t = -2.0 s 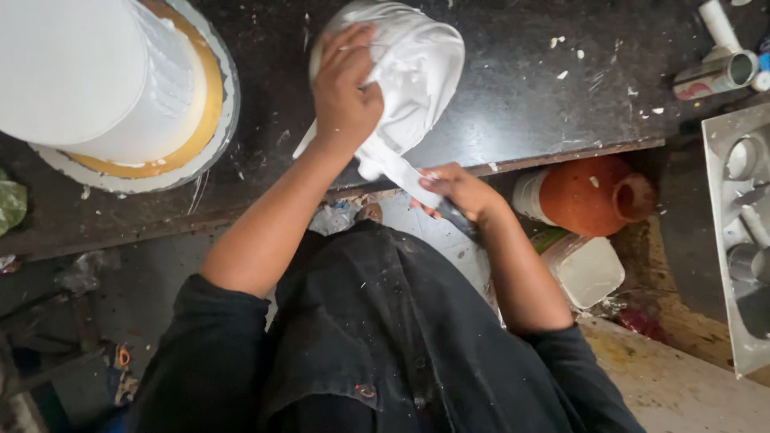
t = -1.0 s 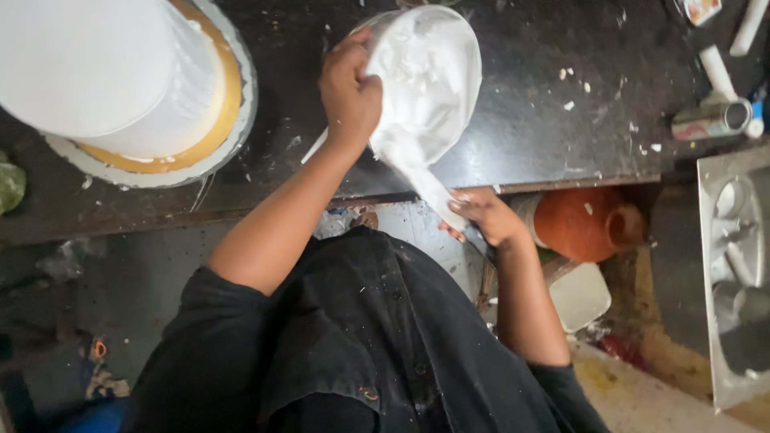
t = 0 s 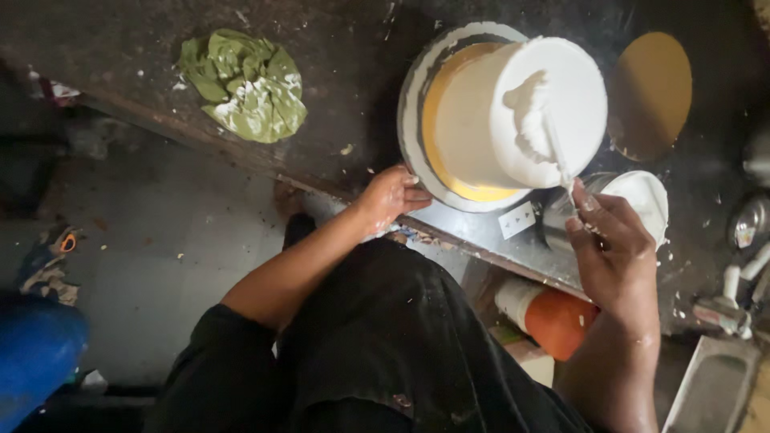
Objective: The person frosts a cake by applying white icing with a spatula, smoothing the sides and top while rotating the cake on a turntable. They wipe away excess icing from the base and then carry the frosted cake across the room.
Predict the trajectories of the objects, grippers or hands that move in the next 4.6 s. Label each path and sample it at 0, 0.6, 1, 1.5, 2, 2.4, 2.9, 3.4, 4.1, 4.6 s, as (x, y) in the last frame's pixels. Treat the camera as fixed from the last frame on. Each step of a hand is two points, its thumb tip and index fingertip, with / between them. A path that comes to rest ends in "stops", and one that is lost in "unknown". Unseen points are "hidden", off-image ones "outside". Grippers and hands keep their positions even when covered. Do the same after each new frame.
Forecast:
icing spatula with black handle: (565, 178) (597, 136) (471, 115) (471, 108) (467, 90) (474, 106) (472, 94) (470, 104) (472, 99) (647, 53)
white frosted cake on gold board: (517, 117) (520, 115) (505, 109) (495, 110) (490, 108) (490, 106) (489, 99) (495, 93) (493, 90) (503, 85)
left hand: (408, 169)/(429, 173) (403, 168)/(424, 161) (401, 158)/(422, 152) (403, 162)/(422, 150) (406, 156)/(421, 153) (401, 152)/(418, 140) (401, 159)/(417, 147) (397, 152)/(418, 138) (398, 148)/(415, 140) (401, 150)/(416, 144)
right hand: (573, 221)/(578, 186) (627, 193)/(632, 170) (539, 135)/(532, 125) (550, 121)/(535, 105) (546, 110)/(536, 93) (546, 126)/(541, 109) (552, 130)/(548, 110) (544, 134)/(538, 116) (549, 120)/(537, 99) (559, 115)/(542, 99)

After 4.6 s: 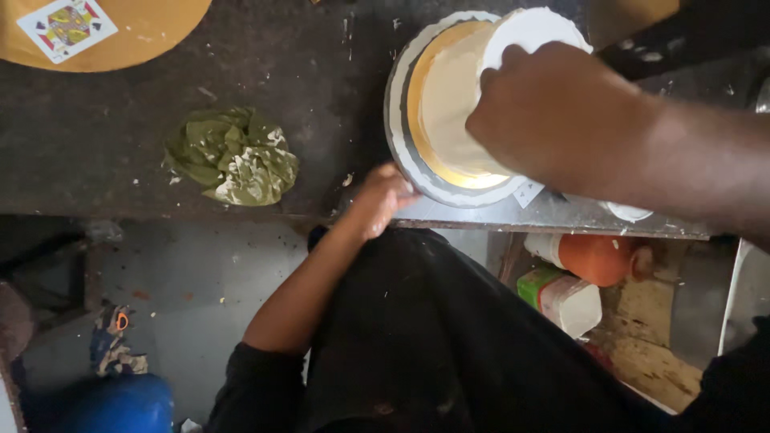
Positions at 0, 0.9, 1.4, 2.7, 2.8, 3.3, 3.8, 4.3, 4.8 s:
icing spatula with black handle: (626, 58) (629, 71) (628, 86) (622, 34) (635, 66) (628, 32) (624, 72) (632, 63) (620, 70)
white frosted cake on gold board: (481, 84) (479, 97) (487, 95) (461, 100) (468, 90) (463, 95) (483, 101) (486, 88) (474, 96)
left hand: (398, 171)/(410, 158) (406, 182)/(419, 166) (402, 173)/(416, 161) (410, 188)/(423, 174) (402, 176)/(416, 166) (408, 184)/(421, 169) (323, 106)/(402, 97) (325, 121)/(407, 118) (330, 122)/(413, 123)
right hand: (550, 135)/(529, 121) (551, 139)/(537, 123) (547, 163)/(522, 146) (553, 141)/(532, 122) (560, 143)/(539, 121) (560, 120)/(531, 98) (549, 169)/(539, 166) (547, 154)/(540, 153) (548, 160)/(539, 157)

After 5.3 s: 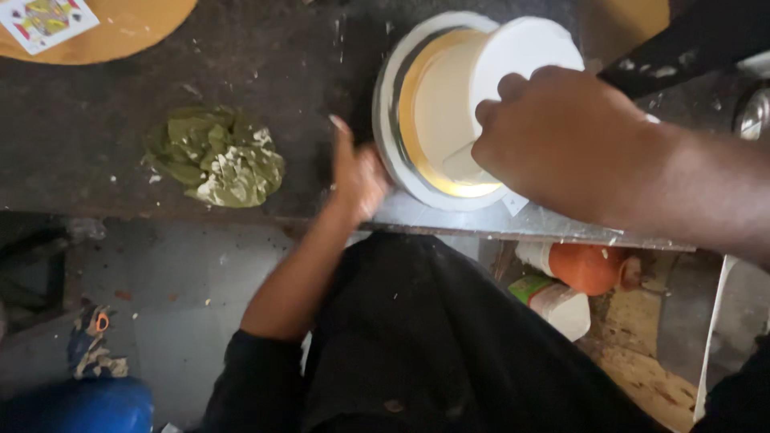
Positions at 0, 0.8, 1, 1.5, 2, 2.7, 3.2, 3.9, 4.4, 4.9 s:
icing spatula with black handle: (626, 72) (619, 68) (602, 75) (601, 62) (592, 62) (582, 78) (700, 136) (618, 247) (641, 237) (623, 265)
white frosted cake on gold board: (479, 94) (479, 87) (475, 95) (480, 85) (473, 84) (473, 85) (487, 92) (472, 96) (463, 107) (474, 98)
left hand: (333, 128)/(399, 139) (307, 117)/(386, 128) (345, 123)/(410, 129) (339, 118)/(399, 133) (339, 112)/(402, 127) (315, 91)/(384, 90) (372, 107)/(383, 102) (390, 144)/(388, 127) (377, 143)/(382, 137) (382, 124)/(385, 109)
right hand: (544, 152)/(532, 147) (537, 157)/(528, 155) (527, 160)/(516, 157) (524, 149)/(513, 144) (523, 155)/(513, 149) (514, 171)/(505, 163) (720, 212)/(729, 171) (598, 276)/(615, 266) (616, 266)/(640, 255) (599, 296)/(625, 287)

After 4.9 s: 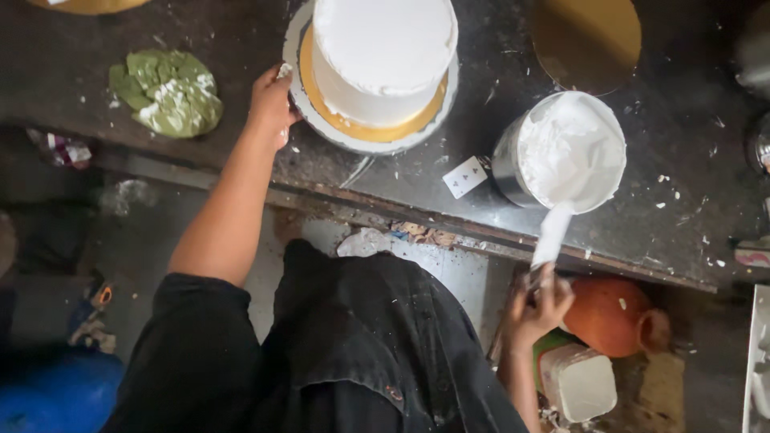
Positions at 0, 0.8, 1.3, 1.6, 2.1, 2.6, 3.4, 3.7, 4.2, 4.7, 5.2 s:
icing spatula with black handle: (549, 243) (560, 205) (563, 198) (494, 242) (546, 158) (603, 146) (561, 140) (605, 148) (572, 151) (590, 132) (609, 130)
white frosted cake on gold board: (381, 58) (395, 67) (390, 58) (390, 55) (387, 57) (387, 40) stops
left hand: (289, 70)/(298, 62) (284, 94)/(294, 92) (283, 52)/(291, 49) (292, 66)/(299, 55) (290, 38)/(298, 27) (474, 195)/(477, 172) (481, 178)/(474, 165) (512, 189)/(503, 171) (499, 199)/(492, 186) (522, 183)/(505, 200) (503, 190)/(495, 170)
right hand: (526, 280)/(549, 267) (521, 232)/(539, 226) (530, 239)/(553, 225) (482, 269)/(500, 254) (527, 196)/(549, 176) (539, 155)/(544, 155) (539, 178)/(552, 151) (607, 165)/(601, 125) (579, 161)/(664, 122) (549, 181)/(559, 155) (548, 184)/(548, 181)

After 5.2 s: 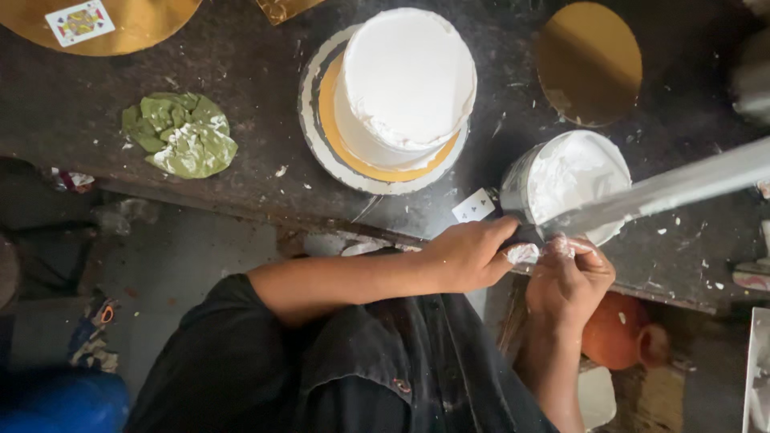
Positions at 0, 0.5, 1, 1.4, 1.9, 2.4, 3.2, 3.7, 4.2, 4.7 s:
icing spatula with black handle: (626, 204) (578, 219) (567, 193) (545, 157) (460, 184) (442, 179) (417, 181) (406, 178) stops
round grey cake turntable: (384, 109) (384, 109) (384, 109) (378, 109) (375, 106) (371, 102) stops
left hand: (522, 254)/(513, 232) (471, 243)/(463, 225) (416, 227)/(412, 216) (318, 155)/(310, 140) (324, 141)/(300, 82) (329, 150)/(305, 89) stops
right hand: (563, 244)/(564, 242) (632, 272)/(642, 249) (527, 216)/(558, 191) (509, 215)/(546, 185) (456, 192)/(454, 206) (436, 177)/(436, 195) (409, 177)/(413, 196) (398, 173)/(403, 194) stops

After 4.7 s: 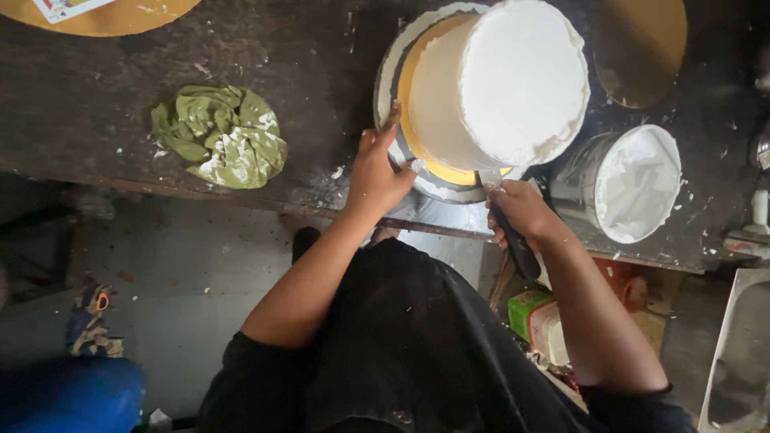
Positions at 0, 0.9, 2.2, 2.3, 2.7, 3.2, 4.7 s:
icing spatula with black handle: (493, 189) (578, 237) (528, 177) (525, 178) (514, 186) (507, 190) (501, 194)
white frosted cake on gold board: (498, 87) (494, 94) (492, 112) (492, 112) (491, 113) (490, 113) (485, 110)
left hand: (415, 167)/(393, 103) (388, 147)/(360, 116) (398, 145)/(386, 113) stops
right hand: (489, 188)/(490, 206) (574, 257)/(570, 269) (519, 178)/(527, 201) (512, 178)/(525, 203) (506, 188)/(517, 214) (501, 195)/(515, 221) (493, 199)/(504, 224)

